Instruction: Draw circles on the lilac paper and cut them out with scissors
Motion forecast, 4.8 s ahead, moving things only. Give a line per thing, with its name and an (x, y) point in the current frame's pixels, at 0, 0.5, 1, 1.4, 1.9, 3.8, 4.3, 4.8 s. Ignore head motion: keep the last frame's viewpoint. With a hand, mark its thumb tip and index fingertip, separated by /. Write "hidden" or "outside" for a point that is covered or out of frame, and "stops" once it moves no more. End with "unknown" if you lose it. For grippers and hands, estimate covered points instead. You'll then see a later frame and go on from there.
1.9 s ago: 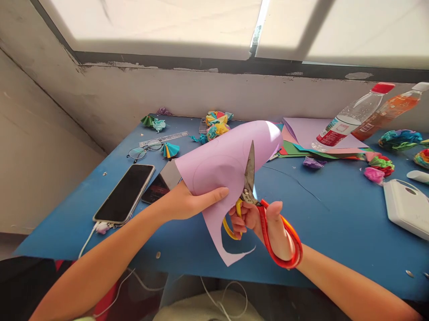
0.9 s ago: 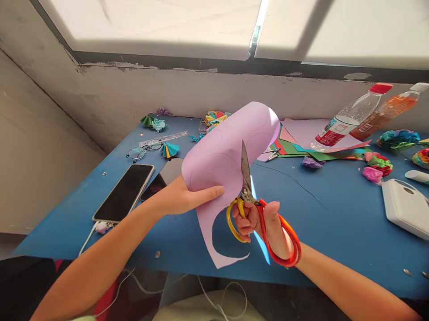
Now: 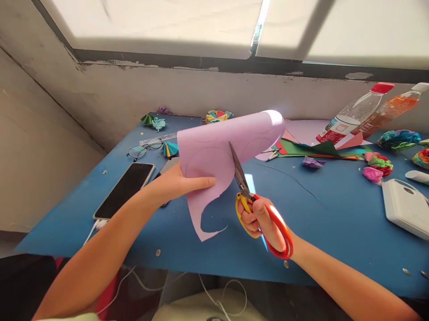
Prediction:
scissors with red and yellow handles: (246, 193) (254, 185) (257, 184) (256, 184) (262, 182) (243, 201) stops
lilac paper sheet with drawn circles: (225, 152) (214, 151) (229, 145) (227, 135) (242, 127) (227, 158) (232, 155) (234, 156)
left hand: (219, 180)/(215, 170) (216, 185)/(218, 195) (237, 214)/(240, 208) (233, 204)/(217, 210) (233, 175)/(230, 176) (236, 179)/(220, 212) (237, 183)/(220, 214) (241, 182)/(223, 219)
right hand: (256, 198)/(242, 214) (263, 181)/(247, 202) (261, 177)/(248, 200) (261, 177)/(248, 202) (277, 172)/(252, 202) (281, 205)/(223, 220) unknown

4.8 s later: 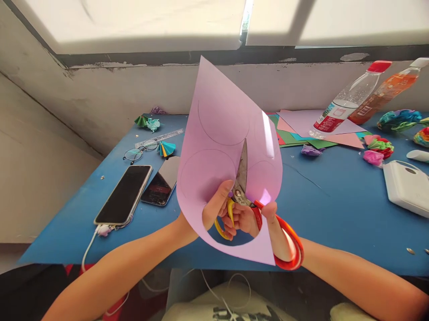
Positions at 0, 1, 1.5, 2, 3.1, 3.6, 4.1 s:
left hand: (237, 176)/(221, 215) (234, 178)/(219, 212) (232, 178)/(220, 210) (233, 180)/(221, 213) (234, 182)/(217, 213) (235, 183)/(216, 215) (237, 186)/(216, 219)
right hand: (274, 200)/(227, 227) (278, 203)/(224, 219) (273, 204)/(225, 218) (273, 203)/(225, 219) (278, 205)/(230, 225) (280, 205)/(231, 223) unknown

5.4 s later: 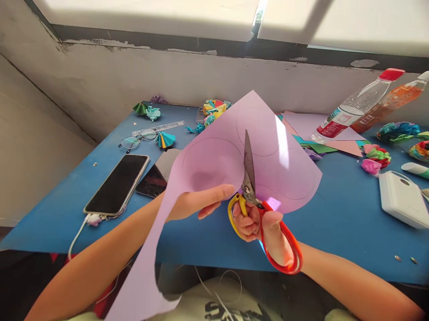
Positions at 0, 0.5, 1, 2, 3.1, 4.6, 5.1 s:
scissors with red and yellow handles: (249, 193) (248, 193) (248, 191) (264, 183) (257, 192) (261, 191) (265, 191)
lilac paper sheet with drawn circles: (248, 156) (248, 154) (247, 152) (254, 147) (246, 156) (250, 156) (253, 155)
right hand: (274, 214)/(238, 218) (270, 210)/(238, 218) (264, 204)/(237, 215) (311, 188)/(231, 204) (303, 201)/(225, 217) (308, 197)/(241, 215) (326, 208)/(245, 215)

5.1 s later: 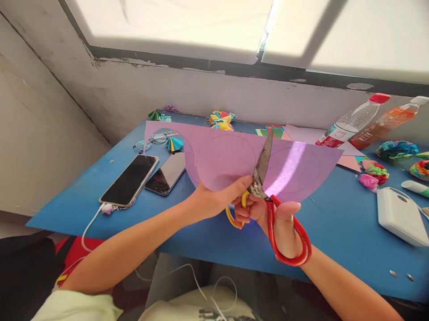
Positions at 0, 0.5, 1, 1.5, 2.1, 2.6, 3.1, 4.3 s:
scissors with red and yellow handles: (257, 189) (253, 191) (254, 194) (254, 194) (256, 194) (254, 190) (247, 190) (252, 191)
lilac paper sheet with drawn circles: (248, 159) (245, 159) (241, 161) (244, 163) (243, 162) (241, 166) (244, 167) (246, 169)
left hand: (255, 176)/(247, 197) (250, 171)/(239, 200) (255, 175)/(246, 207) (257, 177)/(247, 211) (256, 180)/(239, 204) (253, 170)/(230, 195) (240, 162)/(224, 189) (248, 172)/(236, 204)
right hand: (302, 201)/(240, 210) (295, 207)/(233, 212) (287, 206)/(239, 227) (290, 209)/(243, 220) (300, 212)/(242, 219) (295, 206)/(242, 216) (276, 232)/(223, 200) (292, 201)/(233, 216)

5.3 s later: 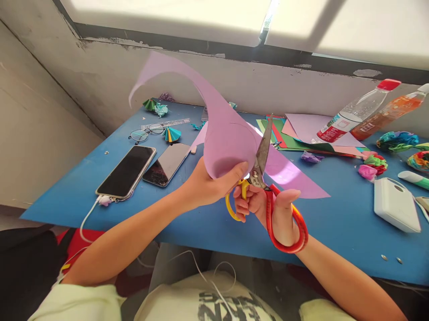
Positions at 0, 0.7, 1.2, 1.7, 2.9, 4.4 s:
scissors with red and yellow handles: (257, 179) (257, 178) (256, 178) (245, 181) (252, 178) (244, 178)
lilac paper sheet with drawn circles: (248, 152) (201, 152) (199, 141) (170, 145) (170, 167) (176, 143)
lilac paper circle: hidden hidden hidden (208, 141) (222, 150) (211, 139)
left hand: (252, 164)/(231, 186) (247, 165)/(226, 180) (241, 166)/(224, 169) (224, 152)/(215, 167) (232, 164)/(227, 164) (231, 151)/(222, 163)
right hand: (297, 188)/(235, 201) (295, 192)/(244, 199) (282, 192)/(245, 199) (278, 205)/(226, 202) (290, 178)/(229, 196) (275, 196)/(229, 197)

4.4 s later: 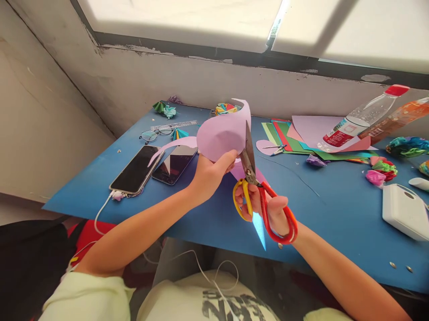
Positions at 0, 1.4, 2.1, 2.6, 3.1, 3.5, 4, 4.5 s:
scissors with red and yellow handles: (251, 177) (257, 183) (259, 181) (261, 181) (262, 180) (256, 179) stops
lilac paper sheet with drawn circles: (188, 143) (186, 176) (191, 158) (194, 147) (188, 146) (187, 144) (191, 161) (191, 161)
lilac paper circle: (220, 139) (228, 156) (231, 158) (232, 157) (233, 154) (230, 152) (229, 148) (231, 152)
left hand: (239, 151)/(230, 162) (257, 162)/(244, 190) (259, 163)/(244, 199) (258, 165)/(247, 187) (257, 167)/(240, 182) (252, 157)/(240, 171) (249, 154)/(236, 172) (251, 159)/(238, 179)
right hand: (281, 194)/(235, 195) (291, 188)/(235, 203) (291, 185)/(236, 206) (293, 185)/(242, 205) (293, 182)/(251, 204) (283, 180)/(248, 205) (279, 183)/(249, 208) (287, 186)/(226, 193)

